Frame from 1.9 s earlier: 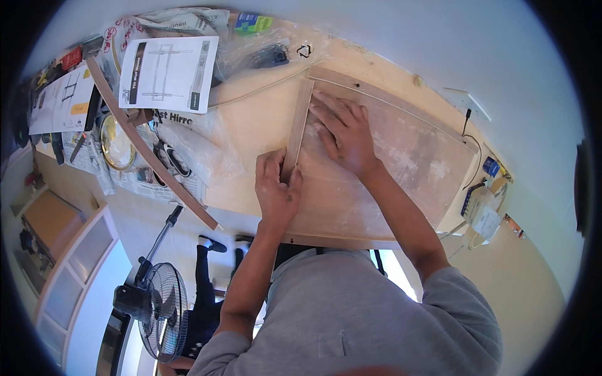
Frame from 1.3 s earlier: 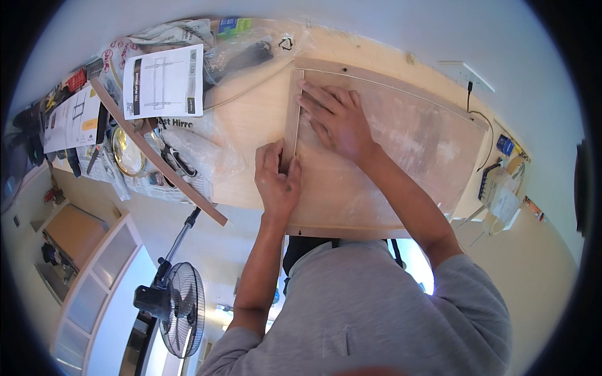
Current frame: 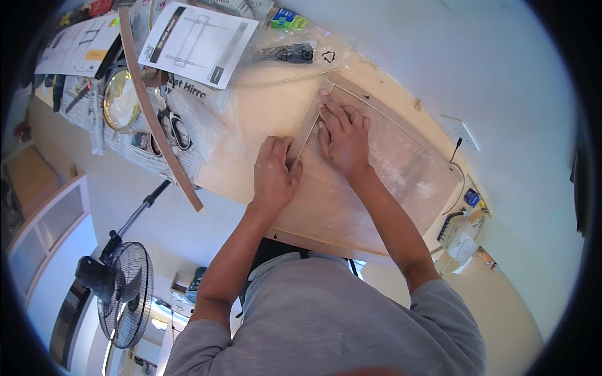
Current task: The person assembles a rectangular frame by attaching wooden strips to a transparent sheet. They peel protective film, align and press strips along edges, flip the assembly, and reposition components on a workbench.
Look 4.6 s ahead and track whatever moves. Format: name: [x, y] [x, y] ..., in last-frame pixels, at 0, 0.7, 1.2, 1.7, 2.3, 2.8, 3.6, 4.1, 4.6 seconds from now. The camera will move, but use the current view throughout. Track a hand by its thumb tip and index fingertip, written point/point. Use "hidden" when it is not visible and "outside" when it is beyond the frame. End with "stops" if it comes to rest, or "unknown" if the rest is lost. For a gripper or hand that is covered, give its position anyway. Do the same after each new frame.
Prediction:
thin wooden strip: [301, 141] [302, 138] [311, 202] [321, 206] [247, 252] [195, 308] [145, 328] [100, 333] [59, 277]
left hand: [296, 162]/[290, 142] [297, 158]/[292, 138] [296, 229]/[289, 212] [305, 244]/[303, 225] [346, 238]/[348, 229] [217, 309]/[216, 304] [163, 296]/[162, 291] [122, 304]/[120, 300] [57, 281]/[57, 277]
right hand: [323, 127]/[322, 107] [328, 123]/[326, 106] [349, 178]/[356, 142] [375, 161]/[376, 145] [399, 174]/[385, 167] [212, 252]/[213, 256] [134, 357]/[132, 353] [95, 334]/[92, 334] [64, 276]/[61, 275]

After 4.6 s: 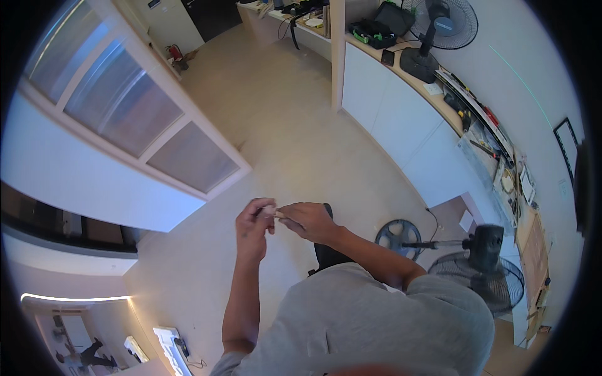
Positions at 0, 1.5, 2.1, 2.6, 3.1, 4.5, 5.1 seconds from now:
thin wooden strip: [271, 211] [459, 126] [499, 173] [514, 205] [512, 207] [515, 183] [515, 183]
smartphone with red back: [388, 57] [388, 57] [385, 60] [377, 60] [381, 60] [385, 37] [395, 73]
left hand: [266, 209]/[270, 205] [374, 72]/[373, 82] [369, 64]/[374, 75] [360, 61]/[367, 66] [364, 66]/[371, 68] [376, 47]/[378, 44] [362, 66]/[366, 72]
right hand: [285, 222]/[281, 212] [511, 140]/[509, 142] [523, 217]/[522, 221] [512, 248]/[514, 250] [509, 243]/[514, 248] [386, 38]/[387, 44] [387, 70]/[402, 75]

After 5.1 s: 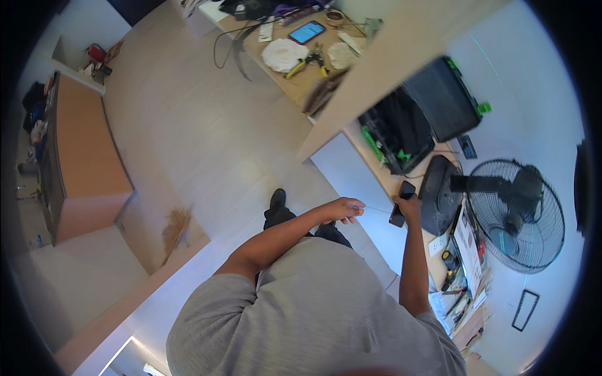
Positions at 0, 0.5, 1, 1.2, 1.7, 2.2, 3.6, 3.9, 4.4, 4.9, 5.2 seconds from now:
left hand: [360, 212]/[362, 205] [263, 208]/[265, 209] [265, 220]/[255, 217] [273, 235]/[265, 229] [300, 315]/[301, 313] [317, 361]/[319, 354] outside [381, 373]/[383, 365] outside [407, 357]/[403, 354] [400, 354]/[396, 352]
right hand: [393, 197]/[410, 196] [396, 195]/[416, 192] [393, 209]/[418, 208] [328, 278]/[345, 277] [278, 339]/[277, 340] [281, 354]/[279, 352] outside outside outside [404, 366]/[404, 364] [398, 364]/[398, 361]

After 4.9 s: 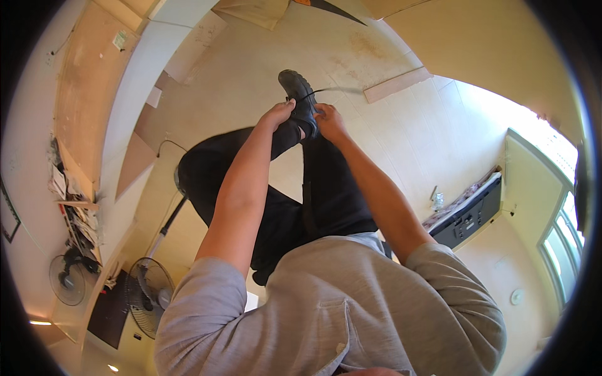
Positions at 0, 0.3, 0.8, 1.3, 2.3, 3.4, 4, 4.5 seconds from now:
left hand: [294, 102]/[288, 109] [300, 107]/[295, 115] [271, 129]/[270, 128] [272, 118]/[270, 124] [267, 117]/[267, 118] [272, 114]/[272, 115] [257, 73]/[261, 72] [266, 73]/[270, 74]
right hand: [316, 117]/[317, 109] [313, 126]/[315, 118] [305, 124]/[305, 121] [287, 121]/[288, 121] [290, 112]/[290, 115] [281, 110]/[283, 107] [284, 109]/[281, 110] [264, 89]/[262, 92]

